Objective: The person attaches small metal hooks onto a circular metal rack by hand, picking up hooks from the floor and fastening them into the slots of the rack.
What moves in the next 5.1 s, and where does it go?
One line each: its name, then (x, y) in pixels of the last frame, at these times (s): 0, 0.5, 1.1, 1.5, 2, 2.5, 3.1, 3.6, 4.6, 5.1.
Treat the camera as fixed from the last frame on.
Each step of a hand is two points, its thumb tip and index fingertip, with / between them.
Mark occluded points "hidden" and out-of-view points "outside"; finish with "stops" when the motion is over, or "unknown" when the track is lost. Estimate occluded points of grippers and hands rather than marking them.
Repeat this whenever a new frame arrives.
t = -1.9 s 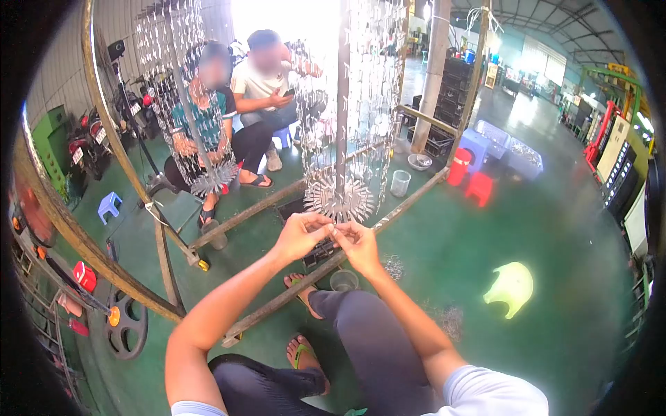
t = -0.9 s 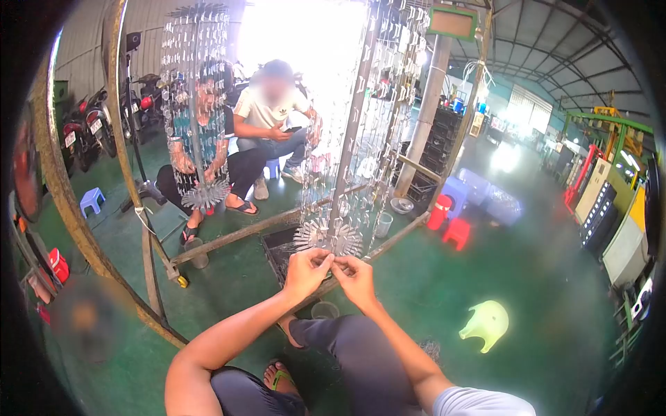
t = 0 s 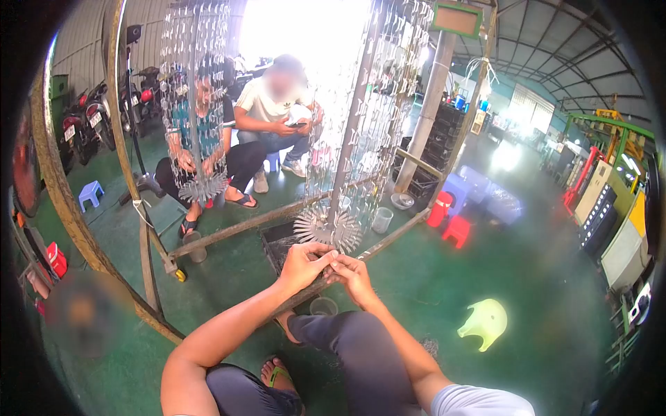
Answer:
small metal hooks: (335, 257) (335, 263) (332, 257) (330, 253) (332, 257) (335, 260) (330, 246) (314, 239) (315, 247) (316, 249)
left hand: (334, 255)/(332, 253) (332, 263)/(334, 258) (329, 256)/(326, 253) (327, 252)/(323, 250) (328, 258)/(325, 252) (333, 261)/(333, 254) (328, 246)/(325, 242) (312, 242)/(307, 233) (312, 249)/(312, 243) (314, 250)/(313, 245)
right hand: (334, 262)/(326, 261) (337, 261)/(329, 266) (336, 260)/(329, 258) (329, 259)/(327, 252) (332, 259)/(326, 256) (338, 258)/(332, 262) (329, 264)/(328, 270) (383, 324)/(385, 330) (360, 143)/(366, 139) (360, 109)/(368, 117)

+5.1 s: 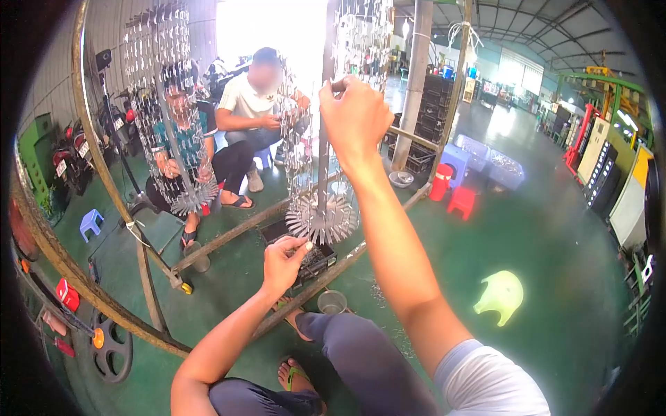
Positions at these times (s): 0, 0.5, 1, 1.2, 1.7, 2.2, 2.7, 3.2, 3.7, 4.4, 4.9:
small metal hooks: (310, 244) (317, 246) (313, 251) (309, 242) (301, 246) (312, 256) (315, 254) (317, 253) (319, 259) (321, 259) (322, 264)
small wire hook: hidden hidden hidden hidden hidden hidden hidden (360, 347) (326, 270) (324, 267) (323, 262)
left hand: (308, 246)/(306, 240) (315, 247)/(313, 242) (311, 251)/(306, 242) (308, 244)/(303, 234) (301, 250)/(292, 241) (308, 255)/(307, 249) (304, 254)/(299, 244) (316, 256)/(315, 250) (316, 262)/(316, 255) (316, 260)/(318, 254) (317, 273)/(319, 266)
right hand: (328, 87)/(340, 94) (336, 88)/(350, 96) (391, 235)/(400, 225) (403, 315)/(408, 312) (390, 346)/(391, 344) (364, 358)/(368, 355) (368, 352)/(371, 350) (362, 344)/(368, 342) (326, 276)/(331, 269) (325, 273)/(329, 268) (324, 266)/(325, 256)

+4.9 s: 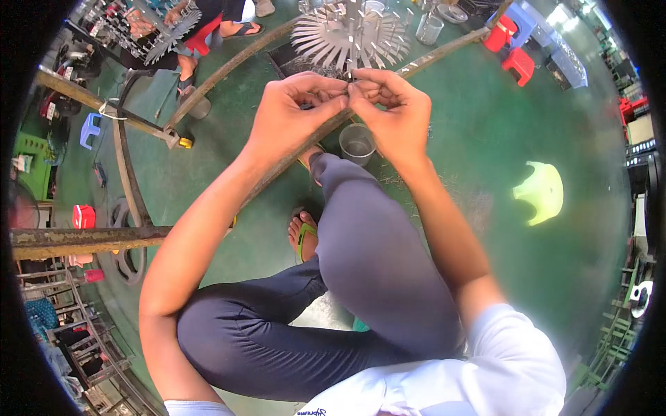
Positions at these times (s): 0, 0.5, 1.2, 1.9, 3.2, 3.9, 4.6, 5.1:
circular metal hanging rack: (351, 35) (354, 6) outside (359, 2) (357, 16) outside stops
small metal hooks: (350, 85) (350, 68) (334, 59) (355, 57) (361, 67) (363, 60) (360, 81) (364, 79)
left hand: (340, 100)/(344, 89) (350, 83)/(347, 80) (328, 61)/(328, 72) (340, 44)/(347, 54) (347, 61)/(358, 63) (355, 62)/(356, 58) (352, 88)/(357, 85) (360, 86)/(358, 74)
right hand: (352, 90)/(355, 73) (351, 59)/(365, 61) (357, 48)/(366, 55) (379, 48)/(386, 55) (397, 64)/(401, 69) (372, 82)/(367, 64) (366, 88)/(367, 82) (362, 94)/(367, 91)

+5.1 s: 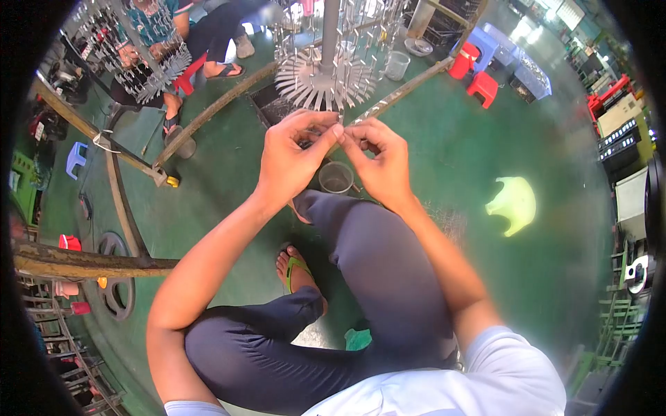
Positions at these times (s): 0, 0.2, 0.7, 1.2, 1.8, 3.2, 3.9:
small metal hooks: (341, 124) (344, 126) (345, 126) (338, 121) (345, 113) (298, 127) (268, 119)
left hand: (338, 130)/(336, 120) (339, 131)/(337, 119) (343, 131)/(341, 127) (336, 129)/(342, 124) (342, 118)/(336, 110) (297, 126)/(292, 111) (271, 130)/(263, 115)
right hand: (340, 137)/(344, 134) (342, 135)/(344, 133) (340, 142)/(346, 134) (335, 133)/(339, 133) (338, 122)/(344, 132) (389, 255)/(390, 252) (362, 205)/(364, 202)

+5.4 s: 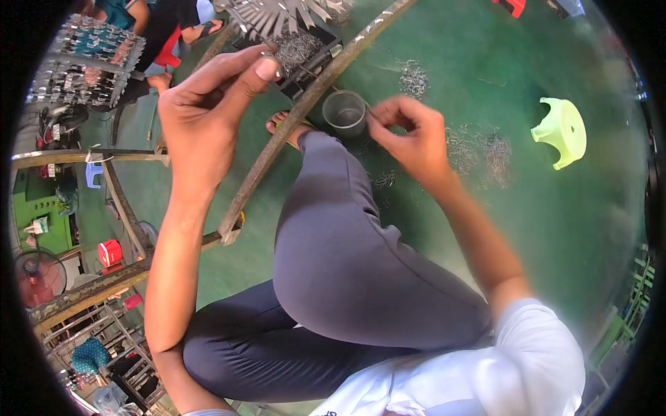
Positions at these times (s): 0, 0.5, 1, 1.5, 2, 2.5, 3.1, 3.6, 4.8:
circular metal hanging rack: (281, 15) (281, 15) (281, 15) (281, 15) outside outside outside outside outside
small metal hooks: (276, 60) (290, 55) (280, 42) (273, 34) (268, 26) (280, 13) (300, 9) (316, 11) (325, 14)
small wire hook: (367, 109) (296, 66) (285, 53) hidden hidden hidden hidden hidden hidden
left hand: (268, 69)/(265, 50) (277, 55)/(275, 39) (270, 51)/(269, 42) (270, 41)/(269, 36) (274, 35)/(272, 32) (245, 18)/(270, 14) (271, 6)/(294, 13) (296, 6)/(312, 10) (301, 7)/(316, 8)
right hand: (373, 122)/(375, 112) (306, 73)/(304, 53) (291, 61)/(288, 45) (279, 30)/(283, 20) (264, 10)/(280, 7) outside/(279, 1) outside outside (321, 2)/(338, 6)

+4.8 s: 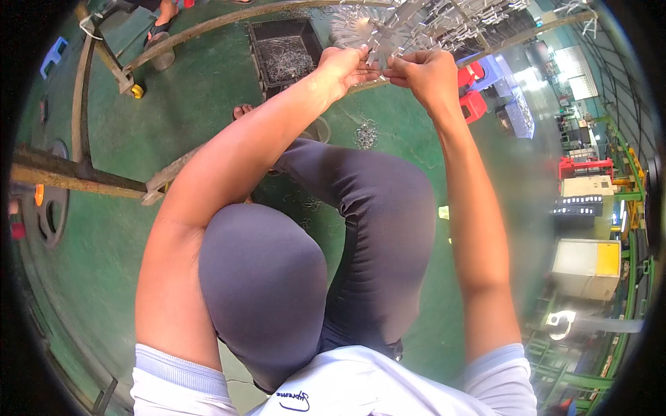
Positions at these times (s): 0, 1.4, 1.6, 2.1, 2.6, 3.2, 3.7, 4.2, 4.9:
circular metal hanging rack: (393, 27) (365, 18) (373, 14) outside outside (360, 46) stops
small metal hooks: (375, 62) hidden hidden (367, 50) (367, 50) (391, 51) (370, 47) (367, 51) (364, 59)
left hand: (367, 47)/(371, 54) (351, 38)/(354, 49) (352, 41)/(357, 52) (355, 40)/(362, 48) (360, 42)/(365, 55) (387, 47)/(370, 43) (367, 46)/(367, 36) (322, 30)/(338, 22) (368, 52)/(365, 46)
right hand: (392, 59)/(395, 67) (379, 364)/(404, 338) (422, 97)/(414, 101) (391, 48)/(396, 45) (388, 49)/(392, 50) (384, 60)/(388, 67) (384, 93)/(384, 96) (358, 229)/(359, 228) (354, 174)/(360, 177)

